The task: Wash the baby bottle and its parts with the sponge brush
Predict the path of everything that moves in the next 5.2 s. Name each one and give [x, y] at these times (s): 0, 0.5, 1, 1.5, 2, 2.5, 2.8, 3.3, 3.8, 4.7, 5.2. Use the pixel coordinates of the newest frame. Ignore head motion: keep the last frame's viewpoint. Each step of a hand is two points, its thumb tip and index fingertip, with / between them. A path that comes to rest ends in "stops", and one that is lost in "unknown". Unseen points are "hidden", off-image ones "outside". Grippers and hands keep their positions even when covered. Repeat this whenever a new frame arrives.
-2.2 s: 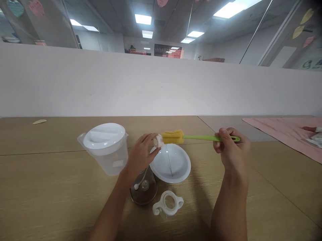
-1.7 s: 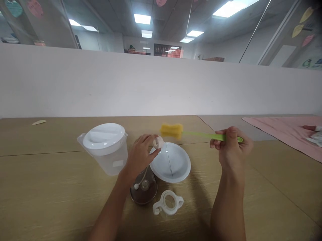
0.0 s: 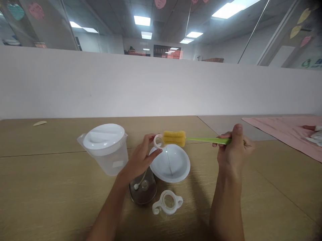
yellow sponge brush with green handle: [198, 140] [201, 149] [202, 149] [197, 145] [195, 141] [191, 145] [201, 149] [196, 149] [194, 150] [196, 147] [194, 151]
left hand: [161, 149]/[159, 138] [162, 150]/[160, 139] [163, 151]/[162, 138] [163, 152]/[164, 140] [164, 148]/[163, 138] [155, 150]/[156, 134] [154, 149]/[157, 134] [155, 151]/[159, 136] [155, 151]/[155, 130] [156, 149]/[144, 122] [155, 151]/[147, 124]
right hand: [240, 124]/[223, 138] [243, 125]/[231, 143] [242, 124]/[230, 142] [244, 131]/[221, 144] [236, 126]/[217, 141] [233, 131]/[210, 144] [244, 146]/[212, 152] [217, 144]/[201, 152] [237, 136]/[211, 151] [229, 137]/[208, 148] [229, 138]/[207, 151]

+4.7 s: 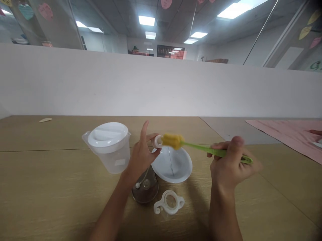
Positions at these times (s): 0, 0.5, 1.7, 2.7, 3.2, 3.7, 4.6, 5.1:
yellow sponge brush with green handle: [200, 148] [198, 151] [204, 156] [214, 147] [205, 148] [207, 145] [208, 149] [215, 161]
white bottle screw ring: [158, 141] [157, 142] [162, 146] [162, 146] [160, 146] [162, 147] [161, 147] [166, 153]
left hand: [159, 148]/[148, 121] [158, 150]/[150, 123] [161, 153]/[159, 129] [162, 153]/[164, 142] [161, 155]/[160, 140] [159, 154]/[161, 133] [163, 154]/[168, 141] [167, 160]/[170, 137]
right hand: [234, 139]/[213, 149] [236, 140]/[211, 152] [239, 135]/[218, 151] [255, 139]/[227, 148] [250, 134]/[227, 151] [245, 136]/[219, 145] [254, 133]/[237, 150] [254, 135]/[239, 156]

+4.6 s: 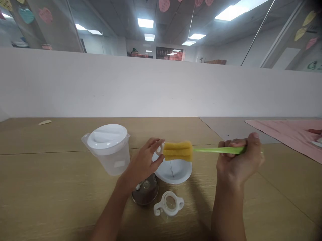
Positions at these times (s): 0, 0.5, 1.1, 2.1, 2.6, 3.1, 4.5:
yellow sponge brush with green handle: [206, 150] [213, 162] [209, 155] [221, 148] [221, 148] [222, 149] [225, 151]
white bottle screw ring: [160, 148] [165, 154] [171, 157] [150, 189] [148, 187] hidden [149, 188]
left hand: [162, 156]/[167, 142] [166, 161]/[169, 138] [174, 163]/[172, 150] [150, 189]/[148, 186] [149, 187]/[147, 180] [150, 185]/[152, 180] [148, 184]/[150, 182]
right hand: [251, 133]/[235, 150] [250, 135]/[237, 156] [244, 134]/[230, 153] [274, 138]/[252, 155] [274, 139]/[251, 155] [273, 138]/[253, 154] [277, 142]/[258, 156]

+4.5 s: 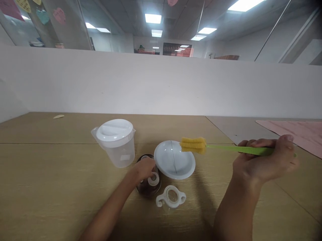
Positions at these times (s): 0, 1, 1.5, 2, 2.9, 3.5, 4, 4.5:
yellow sponge brush with green handle: [229, 148] [229, 148] [225, 148] [229, 148] [177, 144] [168, 144] [215, 145] [214, 140]
clear baby bottle with white handles: [171, 197] [171, 197] [177, 199] [173, 166] [167, 152] [165, 153] [163, 151] [162, 152]
left hand: [151, 176]/[153, 175] [150, 172]/[151, 176] [179, 219]/[175, 197] [173, 177]/[178, 157] [172, 161]/[171, 143] [166, 159]/[168, 144] [162, 155]/[164, 142] [162, 157]/[166, 143]
right hand: [287, 140]/[263, 154] [287, 139]/[263, 153] [282, 139]/[261, 155] [293, 142]/[272, 156] [203, 132]/[191, 145] [190, 135]/[181, 149] [252, 138]/[221, 145] [225, 132]/[224, 139]

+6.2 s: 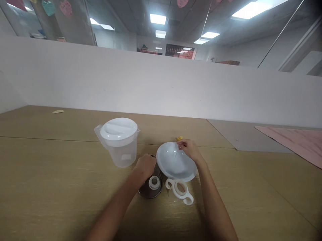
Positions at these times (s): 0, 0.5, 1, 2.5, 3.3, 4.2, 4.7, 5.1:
thin wire straw brush: [183, 151] [183, 157] [183, 155] [202, 142] [200, 147] [208, 153] [203, 156] [199, 155]
clear silicone nipple: hidden hidden hidden [168, 148] [168, 149] [175, 154] stops
left hand: [151, 166]/[153, 169] [153, 172]/[155, 173] [153, 167]/[156, 170] [167, 148]/[171, 147] [167, 152]/[171, 151] [171, 155]/[176, 156] [171, 156]/[176, 158] [172, 157]/[176, 159]
right hand: [181, 146]/[176, 145] [178, 149]/[174, 150] [177, 149]/[173, 149] [183, 145]/[179, 144] [197, 142]/[194, 135] [215, 141]/[206, 142] [205, 142]/[196, 144] [201, 140]/[193, 143]

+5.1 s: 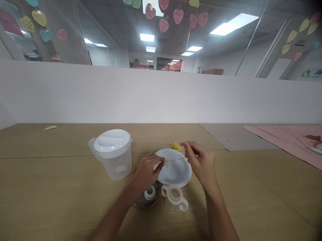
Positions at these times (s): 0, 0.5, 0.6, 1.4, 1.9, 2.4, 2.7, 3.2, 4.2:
thin wire straw brush: [184, 158] [179, 157] [179, 157] [180, 158] [186, 156] [188, 158] [187, 158] [189, 154] [190, 149]
clear silicone nipple: [167, 163] [164, 159] [164, 159] [170, 157] [172, 161] [173, 159] [179, 163] [169, 152] hidden
left hand: [163, 163]/[168, 164] [159, 158]/[163, 157] [160, 158]/[164, 158] [164, 160]/[168, 159] [168, 162]/[171, 163] [168, 160]/[172, 160] [171, 165]/[176, 164] [165, 155]/[167, 152] [166, 171]/[168, 173]
right hand: [185, 144]/[180, 148] [181, 145]/[176, 147] [181, 145]/[176, 148] [171, 148]/[172, 157] [188, 144]/[195, 161] [179, 150]/[178, 165] [204, 139]/[200, 158] [272, 144]/[265, 159] [186, 147]/[190, 151]

